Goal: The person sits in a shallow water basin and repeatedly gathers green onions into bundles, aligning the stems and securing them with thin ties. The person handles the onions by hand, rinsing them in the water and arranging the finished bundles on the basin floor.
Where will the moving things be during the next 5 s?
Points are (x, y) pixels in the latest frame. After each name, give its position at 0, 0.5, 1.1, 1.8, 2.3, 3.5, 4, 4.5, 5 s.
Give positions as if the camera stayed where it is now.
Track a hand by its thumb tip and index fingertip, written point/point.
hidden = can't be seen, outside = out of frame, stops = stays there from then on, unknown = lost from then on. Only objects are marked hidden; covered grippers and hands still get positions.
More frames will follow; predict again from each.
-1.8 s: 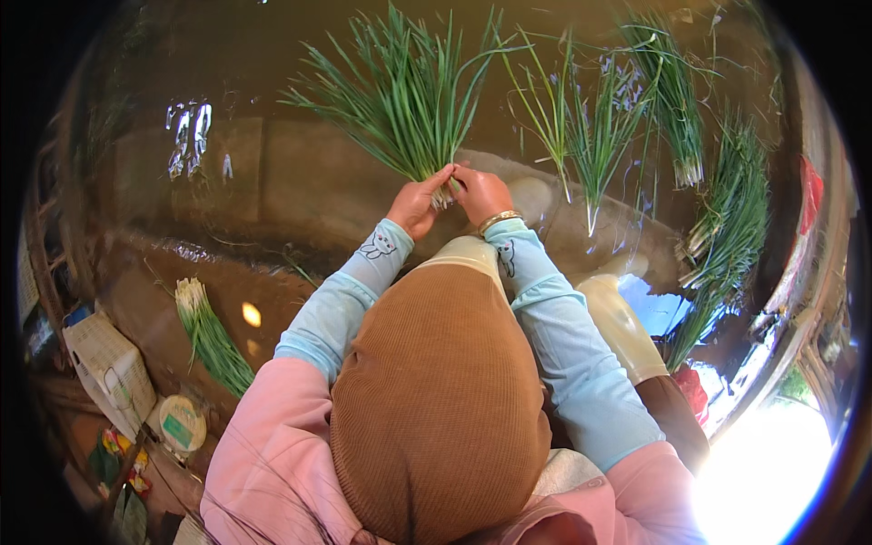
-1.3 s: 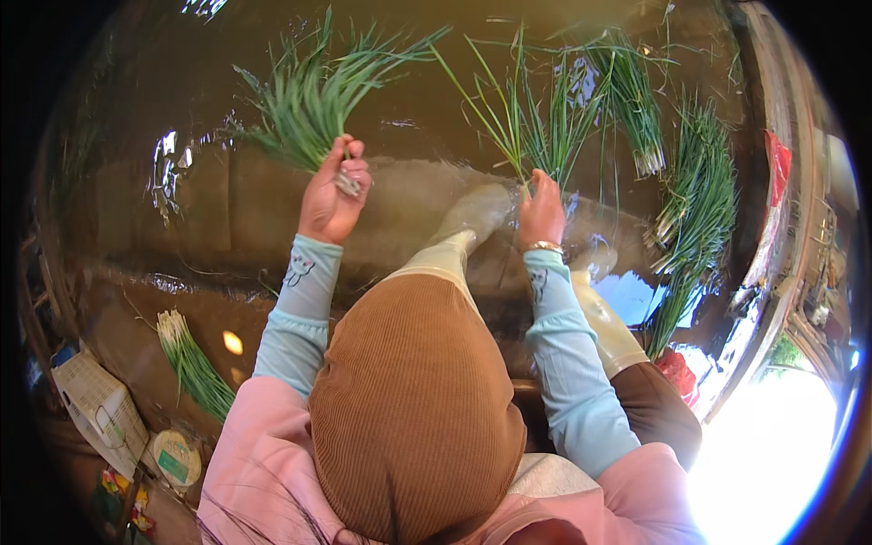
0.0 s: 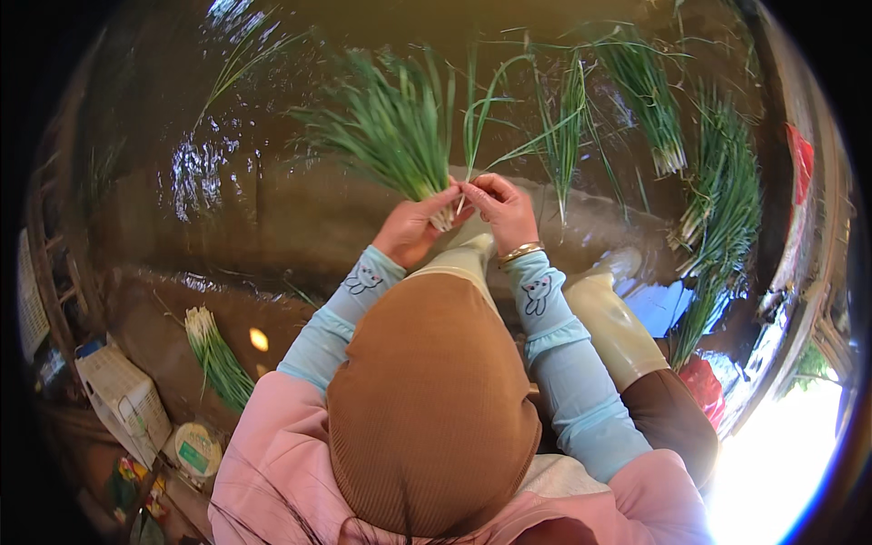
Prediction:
large fanned bunch of green onions: (398, 136) (393, 145) (387, 148) (391, 144) (314, 105) (334, 159) (342, 160) (339, 159) (346, 169)
single green onion: (474, 136) (454, 137) (468, 136) (477, 143) hidden hidden hidden hidden hidden
left hand: (444, 187)/(455, 182) (444, 206)/(447, 205) (445, 206)/(449, 205) (437, 199)/(446, 204) (342, 141)/(356, 133) (393, 211)/(396, 205) (405, 210)/(406, 206) (403, 206)/(406, 204) (413, 218)/(417, 215)
right hand: (477, 183)/(473, 183) (455, 179)/(454, 181) (455, 182)/(466, 186) (448, 206)/(458, 205) (626, 83)/(616, 87) (435, 186)/(435, 183) (414, 195)/(426, 197) (561, 108)/(556, 102) (419, 176)/(413, 168)

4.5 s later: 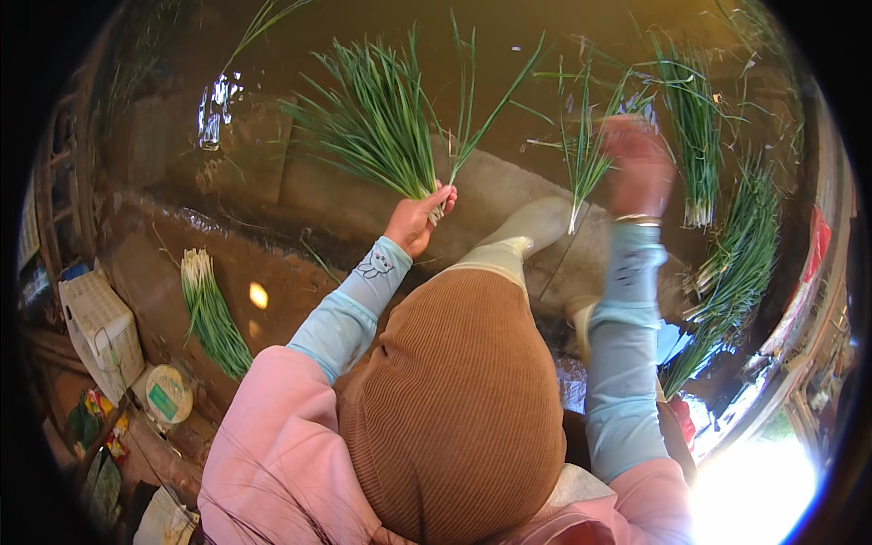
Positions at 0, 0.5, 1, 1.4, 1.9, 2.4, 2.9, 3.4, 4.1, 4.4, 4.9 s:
large fanned bunch of green onions: (388, 125) (394, 137) (415, 128) (394, 105) (440, 127) (435, 129) (442, 127) (444, 124) (460, 118) (409, 49) (547, 90)
single green onion: hidden hidden hidden (570, 147) (513, 139) (521, 144) (543, 141) (531, 145) (518, 153) hidden hidden
left hand: (445, 190)/(447, 187) (453, 204)/(456, 202) (451, 178)/(469, 177) (453, 164)/(460, 157) (489, 202)/(493, 196) (482, 193)/(488, 194) (482, 198)/(489, 205) (476, 192)/(485, 200) (483, 183)/(493, 193) (449, 99)/(467, 104) (535, 157)/(534, 160)
right hand: (634, 140)/(630, 132) (470, 163)/(466, 154) (678, 189)/(675, 186) (554, 185)/(559, 191) (516, 167)/(508, 170) (511, 171)/(507, 179) (495, 188)/(508, 187) (479, 219)/(484, 214) (566, 120)/(565, 126) (759, 217)/(755, 206) (571, 178)/(575, 163)

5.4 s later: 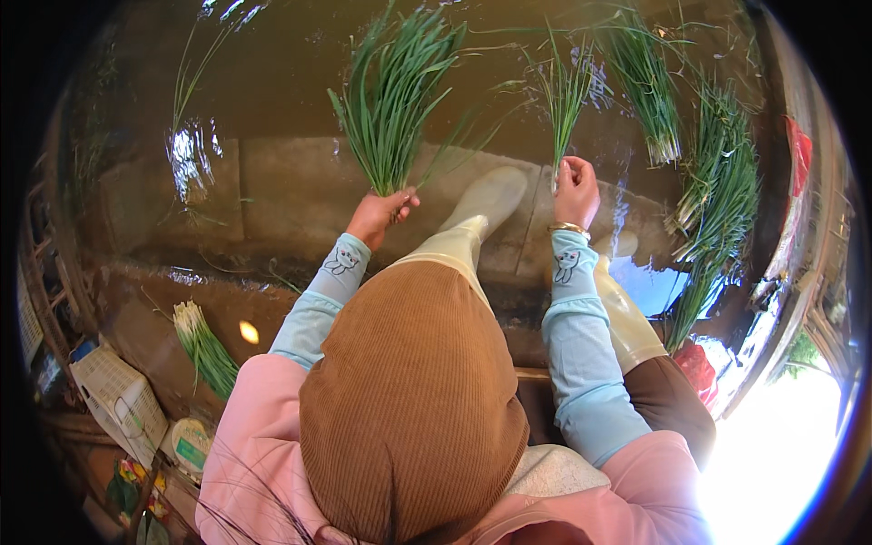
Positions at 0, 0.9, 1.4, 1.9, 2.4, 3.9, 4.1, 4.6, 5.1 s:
large fanned bunch of green onions: (388, 112) (361, 134) (361, 150) (333, 110) (401, 122) (356, 110) (325, 95) (389, 115) (376, 122)
single green onion: hidden hidden hidden (575, 108) (495, 122) hidden hidden hidden hidden
single green onion: hidden hidden hidden hidden (567, 118) (567, 118) (555, 93) (465, 91) (470, 125)
left hand: (409, 192)/(413, 195) (402, 207)/(406, 208) (401, 220)/(409, 227) (378, 148)/(392, 145) (448, 180)/(456, 178) (379, 159)/(395, 154) (367, 139)/(381, 133) (439, 180)/(450, 183) (421, 188)/(433, 195)
right hand: (564, 160)/(564, 159) (445, 112)/(431, 107) (607, 56)/(610, 44) (556, 151)/(560, 157) (467, 169)/(467, 174) (568, 137)/(580, 137) (540, 138)/(550, 141) (445, 156)/(457, 160) (434, 193)/(443, 188)

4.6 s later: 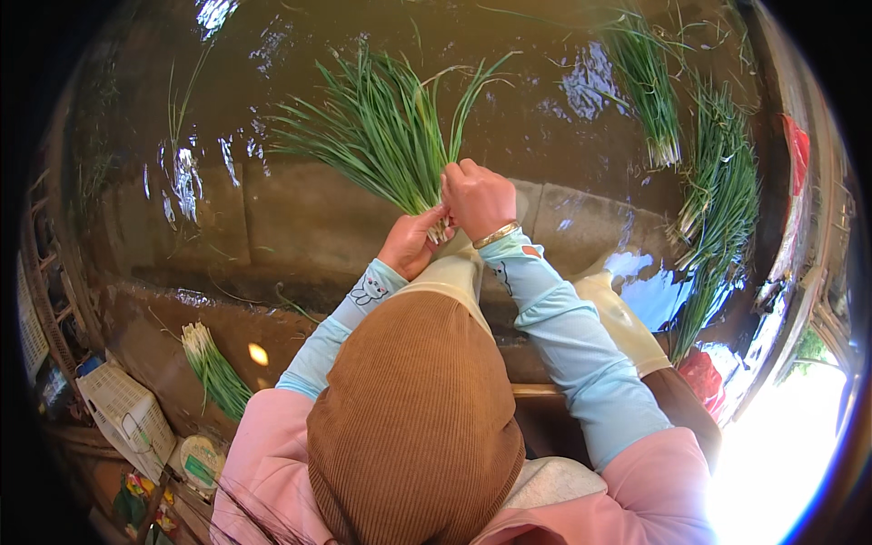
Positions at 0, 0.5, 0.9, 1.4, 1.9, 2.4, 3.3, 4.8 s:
large fanned bunch of green onions: (388, 140) (377, 147) (381, 149) (373, 149) (373, 150) (363, 157) (371, 162) hidden
single green onion: (461, 120) (467, 153) (446, 144) hidden hidden hidden hidden hidden
yellowed onion leaf: hidden (370, 190) (366, 197) (473, 72) (452, 85) (452, 70) hidden hidden
left hand: (440, 204)/(451, 206) (423, 212)/(435, 218) (417, 212)/(432, 208) (413, 203)/(420, 214) (404, 206)/(412, 219) (400, 216)/(408, 232) (410, 233)/(418, 238) unknown
right hand: (445, 180)/(457, 184) (436, 217)/(444, 212) (421, 228)/(425, 220) (471, 126)/(464, 125) (471, 118)/(475, 126) (494, 79)/(495, 77) (690, 68)/(692, 64) unknown

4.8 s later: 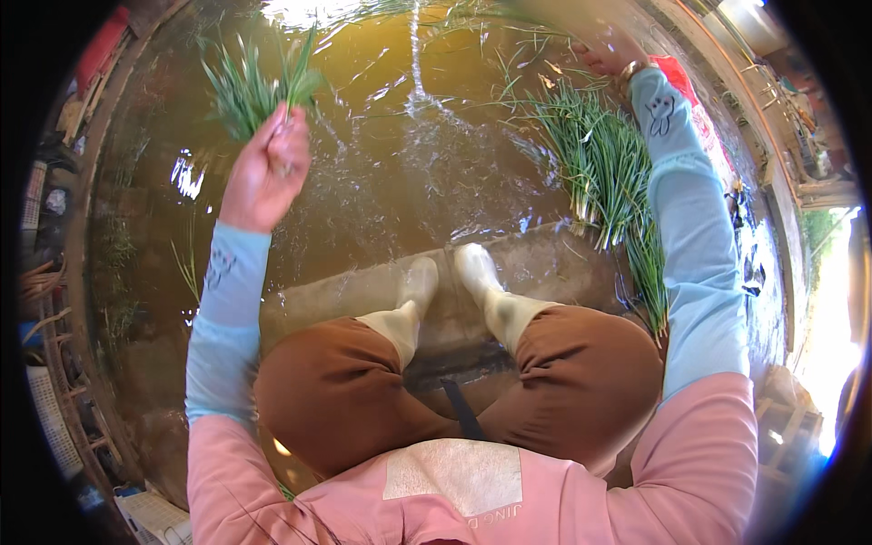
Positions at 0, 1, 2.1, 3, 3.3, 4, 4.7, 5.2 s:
large fanned bunch of green onions: (259, 95) (399, 196) (381, 223) (381, 238) (378, 238) (373, 230) (385, 222) (326, 203)
left hand: (277, 111)/(297, 113) (429, 222)/(435, 223) (424, 260)/(429, 258) (426, 279)/(430, 281) (427, 278)/(431, 280) (416, 263)/(425, 263) (413, 260)/(419, 262) (359, 224)/(371, 217)
right hand: (580, 26)/(565, 40) (523, 213)/(531, 204) (433, 258)/(427, 254) (458, 163)/(454, 161) (447, 213)/(449, 212) (433, 266)/(426, 260) (449, 272)/(452, 271) (526, 213)/(533, 211)

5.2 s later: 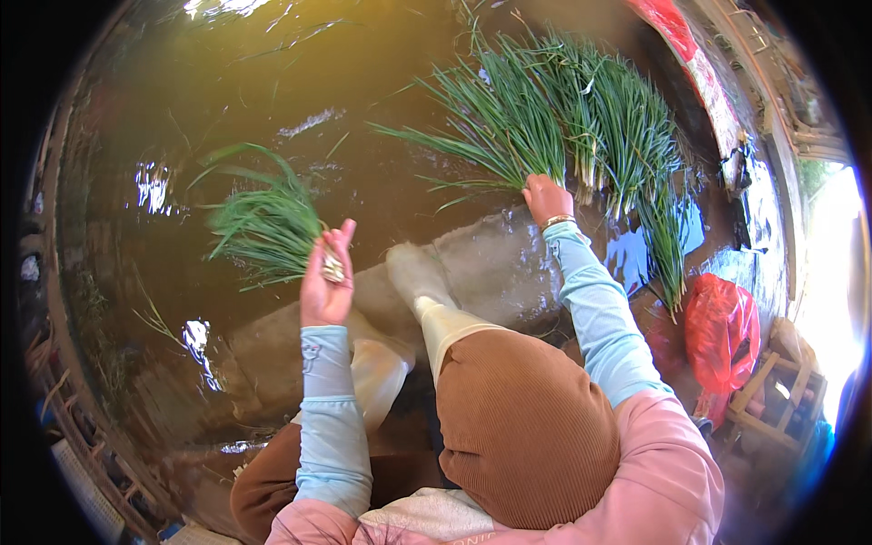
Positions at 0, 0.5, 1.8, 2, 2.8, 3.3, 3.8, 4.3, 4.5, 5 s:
large fanned bunch of green onions: (272, 225) (361, 229) (351, 230) (354, 231) (328, 235) (351, 231) (294, 224) (360, 230) (353, 226) (292, 205)
left hand: (318, 241)/(331, 228) (417, 269)/(426, 267) (395, 263)/(412, 257) (398, 264)/(415, 258) (387, 258)/(397, 251) (414, 272)/(424, 272) (343, 242)/(350, 234) (417, 272)/(426, 271) (410, 272)/(418, 270) (337, 235)/(346, 221)
right hand: (522, 187)/(529, 183) (421, 250)/(428, 253) (418, 276)/(406, 255) (419, 275)/(410, 260) (466, 215)/(468, 217) (415, 259)/(421, 261) (519, 200)/(528, 198) (426, 260)/(434, 258) (433, 253)/(439, 250) (535, 176)/(542, 176)

